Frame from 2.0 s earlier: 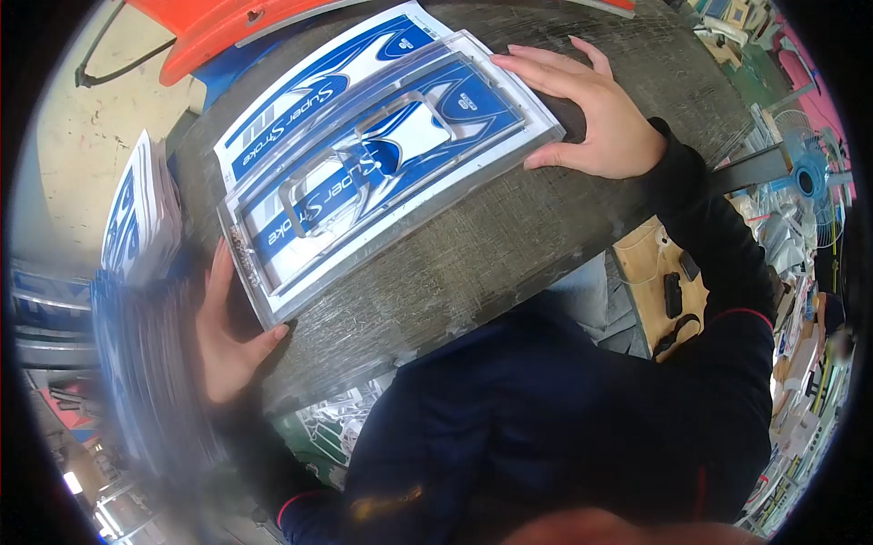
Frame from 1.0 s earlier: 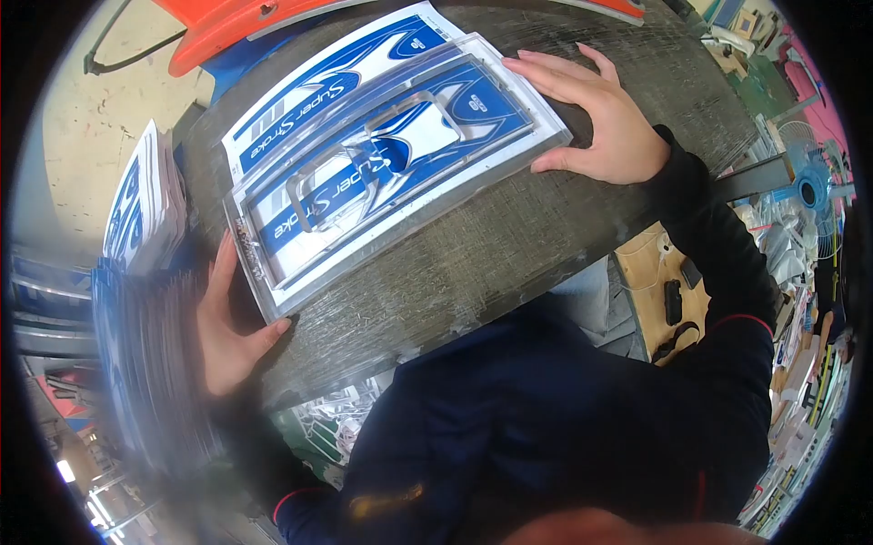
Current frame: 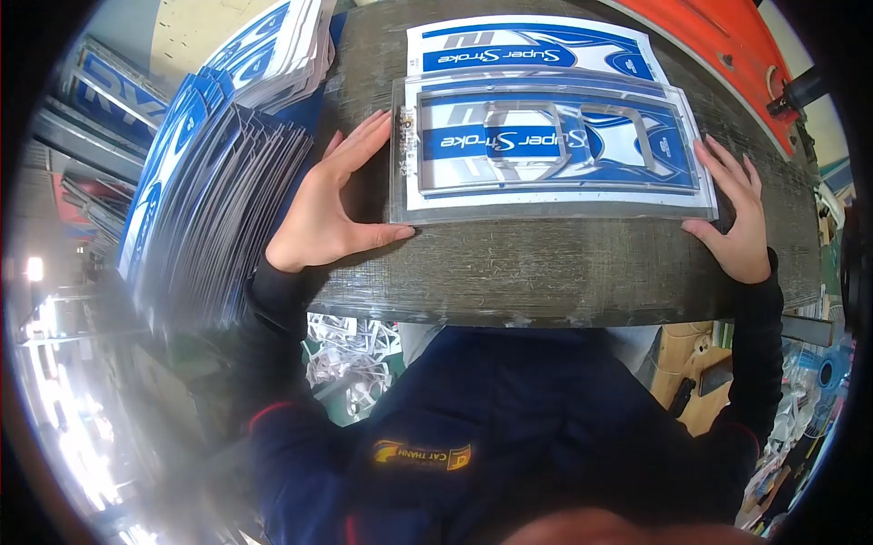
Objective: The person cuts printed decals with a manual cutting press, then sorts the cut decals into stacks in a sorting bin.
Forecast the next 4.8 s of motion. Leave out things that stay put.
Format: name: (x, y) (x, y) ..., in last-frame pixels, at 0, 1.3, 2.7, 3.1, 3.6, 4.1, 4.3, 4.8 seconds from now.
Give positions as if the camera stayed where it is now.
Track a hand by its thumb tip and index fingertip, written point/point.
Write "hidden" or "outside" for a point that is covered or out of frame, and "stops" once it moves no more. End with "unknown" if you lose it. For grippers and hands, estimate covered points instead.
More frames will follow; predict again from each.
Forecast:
clear acrylic cutting die: (552, 147) (563, 177) stops
orange press swing arm with handles: (716, 48) (665, 14) (579, 147) (566, 133) (560, 114) (637, 78) (661, 79) (687, 33)
left hand: (403, 233)/(394, 121) (296, 156)/(333, 68) (153, 94)/(103, 144) (174, 104)/(115, 152) (162, 249)/(194, 80) (426, 238)/(364, 104) (429, 237)/(376, 115) (424, 231)/(399, 127)

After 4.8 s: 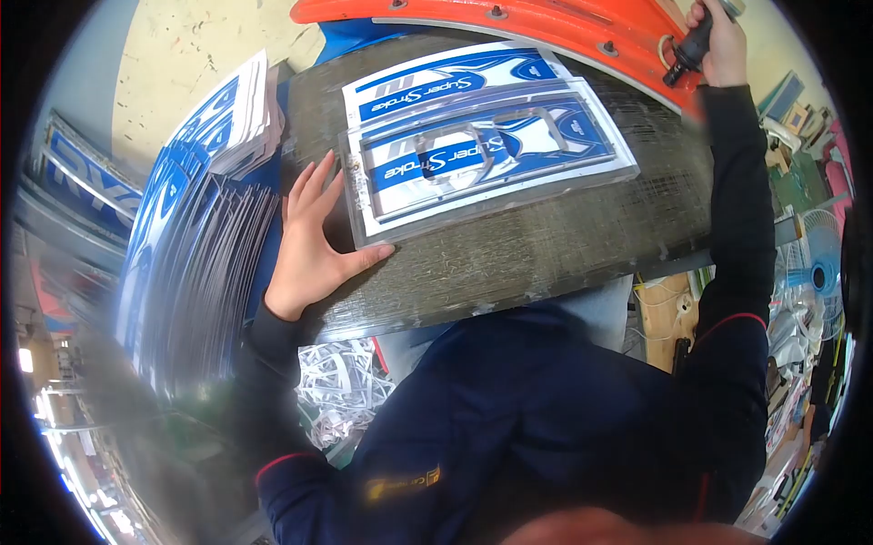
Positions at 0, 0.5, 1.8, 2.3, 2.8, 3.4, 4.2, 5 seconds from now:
clear acrylic cutting die: (488, 155) (488, 155) (449, 89) (654, 88) (661, 110) (667, 119) (625, 52) (478, 74)
orange press swing arm with handles: (573, 25) (585, 19) outside stops
white-bordered printed decal sheet: (475, 120) (475, 120) (462, 127) (472, 129) (511, 113) (496, 136) (429, 147) (489, 162)
blue SuperStroke decal: hidden hidden (463, 159) (481, 163) (498, 166) (255, 109) hidden hidden
left hand: (385, 253)/(348, 169) (387, 258)/(347, 172) (365, 237)/(362, 234) (369, 162)/(341, 140) (506, 128)/(485, 115) (194, 112)/(211, 98) (224, 193)/(195, 144) (384, 192)/(369, 136)
right hand: outside/(702, 2) (679, 1)/outside (538, 159)/(549, 110) (691, 103)/(638, 76) (689, 132)/(634, 92) (689, 141)/(644, 97) (686, 144)/(639, 96) (580, 136)/(589, 81)

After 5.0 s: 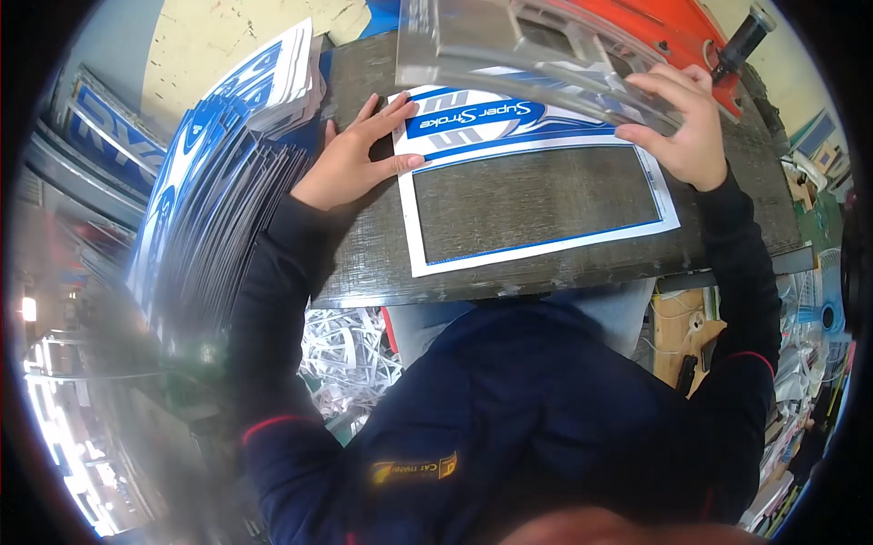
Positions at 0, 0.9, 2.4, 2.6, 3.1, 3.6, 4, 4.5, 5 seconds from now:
clear acrylic cutting die: (539, 57) (502, 111) (524, 118) (530, 118) (530, 117) (529, 117) (528, 117) (527, 118) (512, 122)
left hand: (423, 165)/(413, 110) (401, 191)/(380, 102) (397, 188)/(380, 113) (397, 188)/(383, 110) (397, 186)/(378, 111) (396, 186)/(380, 110) (397, 185)/(377, 112) (392, 188)/(376, 112) (390, 193)/(380, 111)
right hand: (621, 134)/(634, 84) (559, 163)/(567, 110) (628, 155)/(628, 94) (626, 157)/(627, 95) (626, 159)/(627, 95) (626, 158)/(628, 96) (626, 159)/(628, 98) (626, 161)/(627, 101) (639, 160)/(627, 100)

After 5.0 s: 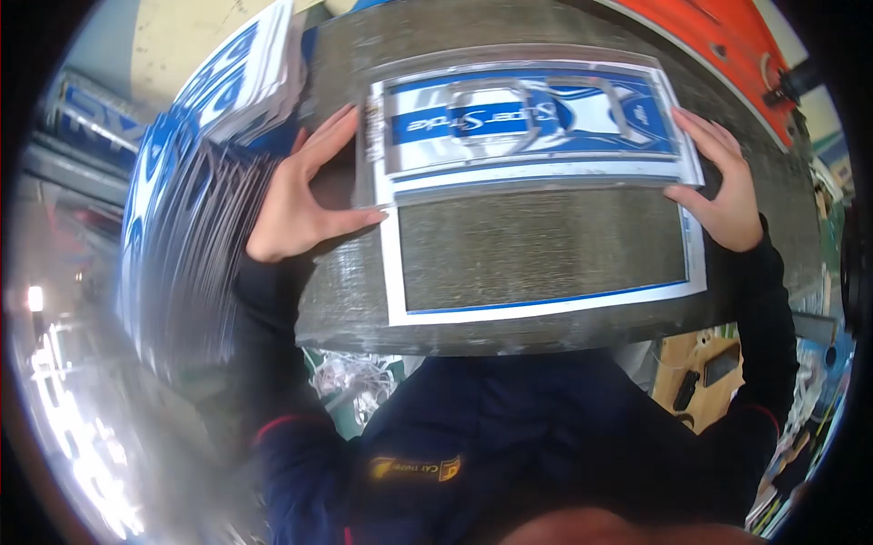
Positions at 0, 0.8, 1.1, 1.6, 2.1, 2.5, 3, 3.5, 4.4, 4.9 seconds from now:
orange press swing arm with handles: (716, 41) (716, 41) (716, 41) (716, 41) (679, 10) (679, 22) (740, 247) (624, 310) (567, 319) (559, 137)
left hand: (375, 218)/(361, 114) (376, 224)/(361, 115) (377, 223)/(361, 115) (388, 223)/(362, 113) (390, 225)/(363, 115) (367, 179)/(363, 112) (374, 135)/(373, 59) unknown

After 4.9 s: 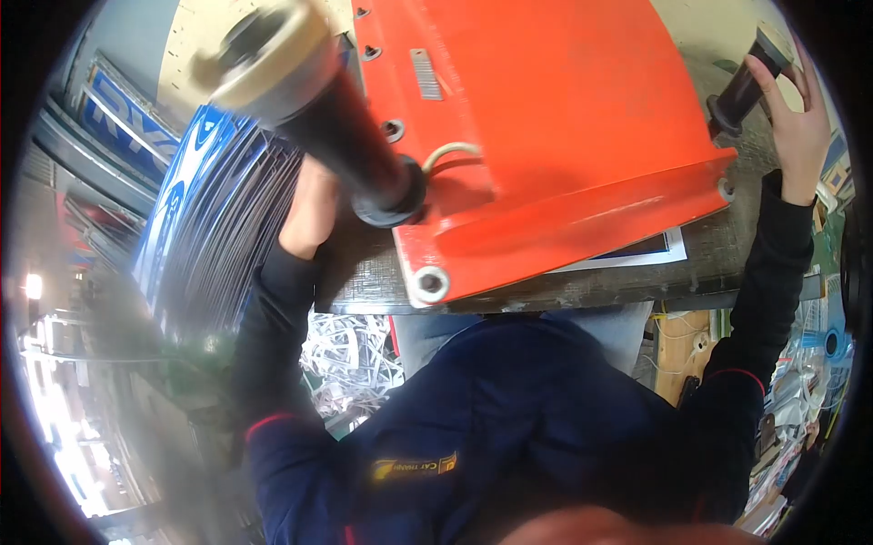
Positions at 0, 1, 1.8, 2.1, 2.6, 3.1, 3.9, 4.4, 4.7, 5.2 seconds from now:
clear acrylic cutting die: (520, 129) (520, 129) (520, 129) (506, 127) (620, 57) (681, 91) (684, 107) (682, 46) (676, 44) (704, 47)
orange press swing arm with handles: (546, 129) (644, 51) outside stops
white-bordered printed decal sheet: (634, 256) (634, 256) (634, 256) (634, 256) (634, 256) (634, 256) (634, 256) (634, 256) (634, 256) (533, 143)
blue SuperStroke decal: hidden (517, 124) (517, 124) (517, 124) (517, 124) (536, 129) (469, 63) (154, 166) (186, 183) hidden
left hand: (342, 142)/(349, 108) (421, 195)/(370, 103) (422, 201)/(376, 103) (424, 204)/(377, 100) (422, 207)/(384, 101) (447, 116)/(436, 87) (383, 79)/(382, 82) (105, 215)/(108, 204) (153, 183)/(133, 159) (426, 100)/(413, 106)

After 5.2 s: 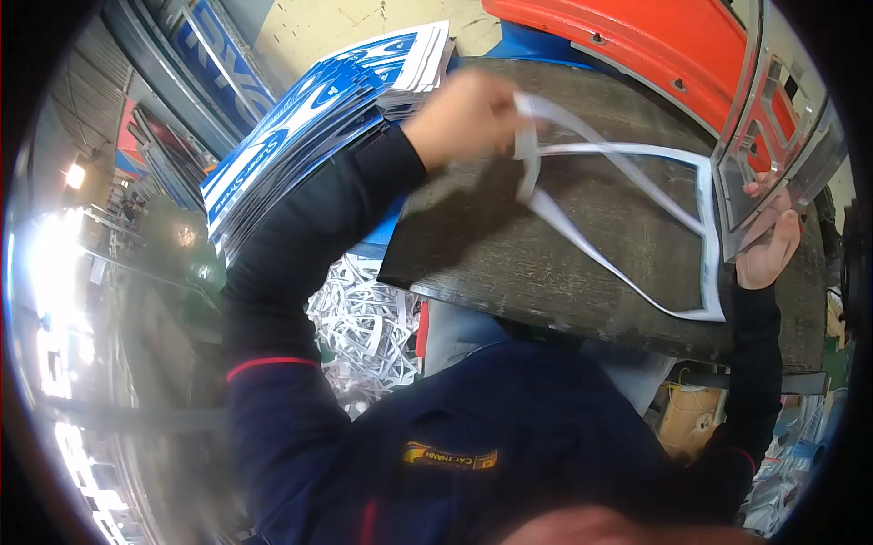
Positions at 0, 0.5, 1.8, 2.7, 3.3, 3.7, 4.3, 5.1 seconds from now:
clear acrylic cutting die: (775, 143) (772, 147) (779, 165) (766, 199) (759, 184) (673, 129) (610, 175) (600, 182)
white-bordered printed decal sheet: (621, 191) (233, 45) hidden hidden hidden hidden hidden hidden
white-bordered printed decal sheet: hidden hidden (385, 8) (611, 175) (625, 162) (618, 163) (605, 152) (605, 152)
left hand: (539, 126)/(524, 128) (214, 14)/outside outside (571, 222)/(616, 213) (628, 221)/(656, 208) (521, 189)/(522, 126) (491, 204)/(499, 127) (493, 228)/(502, 139)
right hand: (791, 215)/(765, 173) (789, 210)/(763, 173) (790, 207)/(765, 174) (795, 215)/(766, 178) (768, 203)/(751, 177) (706, 213)/(728, 178) (643, 237)/(669, 192) (634, 246)/(659, 203)

